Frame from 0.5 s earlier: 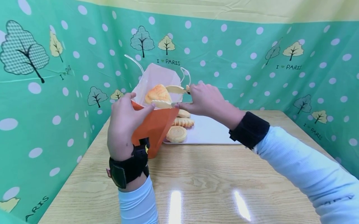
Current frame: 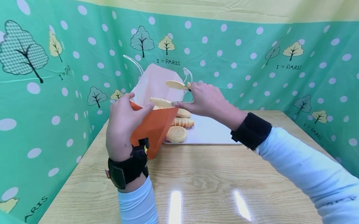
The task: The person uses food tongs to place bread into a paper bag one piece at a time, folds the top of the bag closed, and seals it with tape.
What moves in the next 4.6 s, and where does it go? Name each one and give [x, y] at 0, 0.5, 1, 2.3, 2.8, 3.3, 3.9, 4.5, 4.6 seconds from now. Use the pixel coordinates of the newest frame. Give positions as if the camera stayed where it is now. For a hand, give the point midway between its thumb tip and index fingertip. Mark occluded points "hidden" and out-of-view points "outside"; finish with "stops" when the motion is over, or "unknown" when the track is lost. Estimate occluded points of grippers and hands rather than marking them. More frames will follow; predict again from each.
cream-tipped metal food tongs: [179, 95] [191, 91] [207, 138] [224, 129] [236, 130] [246, 130] [234, 135] [229, 136] [229, 136]
round crosshatched bun: [177, 134] [177, 134] [177, 134] [197, 126] [210, 126] [218, 126] [214, 129] stops
right hand: [184, 102] [199, 100] [211, 137] [231, 136] [242, 136] [252, 138] [243, 144] [238, 143] [238, 142]

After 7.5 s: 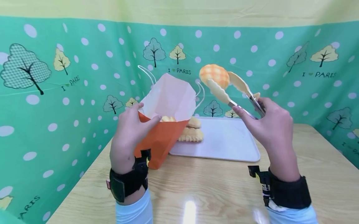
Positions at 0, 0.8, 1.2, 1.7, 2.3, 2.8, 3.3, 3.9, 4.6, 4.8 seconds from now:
cream-tipped metal food tongs: [236, 96] [219, 96] [208, 104] [200, 109] [199, 111] stops
round crosshatched bun: [214, 77] [193, 75] [183, 84] [176, 94] [175, 96] [174, 98] stops
right hand: [245, 108] [227, 108] [216, 111] [208, 117] [205, 117] stops

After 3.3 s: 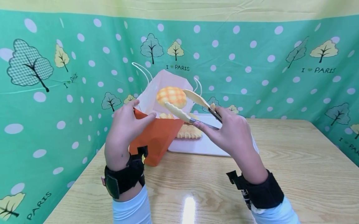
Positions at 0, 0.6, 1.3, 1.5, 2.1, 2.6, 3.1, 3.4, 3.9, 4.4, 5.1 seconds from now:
round crosshatched bun: [171, 98] [173, 98] [173, 97] [174, 98] [174, 98] [173, 98] [173, 99] [172, 99] [173, 100] [175, 101] [159, 111]

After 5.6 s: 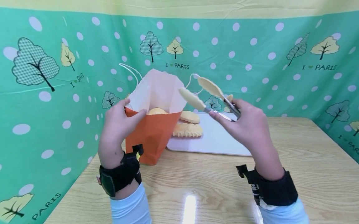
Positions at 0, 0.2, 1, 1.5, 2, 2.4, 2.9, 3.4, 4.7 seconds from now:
cream-tipped metal food tongs: [213, 101] [226, 97] [210, 132] [214, 138] [225, 129] [221, 129] [213, 134] [213, 135] [225, 123]
long ridged spiral bread: [188, 131] [188, 131] [188, 131] [188, 141] [198, 131] [198, 131] [198, 131] [198, 131] [207, 113]
right hand: [219, 111] [231, 107] [215, 136] [225, 140] [234, 134] [229, 135] [218, 139] [218, 140] [230, 127]

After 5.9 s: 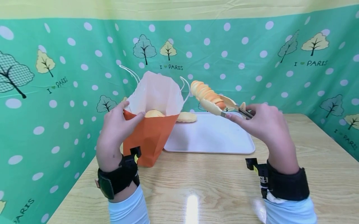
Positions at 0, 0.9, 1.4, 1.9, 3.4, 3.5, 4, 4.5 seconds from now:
cream-tipped metal food tongs: [227, 110] [230, 104] [229, 103] [227, 102] [222, 105] [221, 105] [218, 106] [211, 109]
long ridged spiral bread: [207, 95] [208, 88] [207, 85] [205, 84] [198, 84] [198, 84] [194, 86] [188, 90]
left hand: [131, 105] [132, 105] [133, 106] [134, 106] [138, 106] stops
right hand: [237, 120] [239, 116] [237, 108] [236, 108] [232, 108] [232, 108] [229, 109] [220, 113]

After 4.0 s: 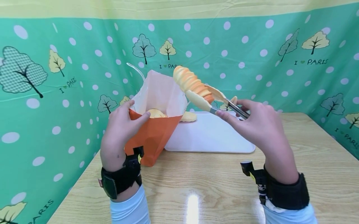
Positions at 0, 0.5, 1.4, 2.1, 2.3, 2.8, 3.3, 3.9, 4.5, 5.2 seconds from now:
cream-tipped metal food tongs: [217, 105] [210, 108] [202, 111] [198, 112] stops
long ridged spiral bread: [192, 85] [186, 89] [178, 95] [175, 97] [175, 97] [172, 97] [172, 97] [173, 98] [174, 102] [174, 102]
right hand: [227, 108] [218, 112] [208, 117] [202, 115] stops

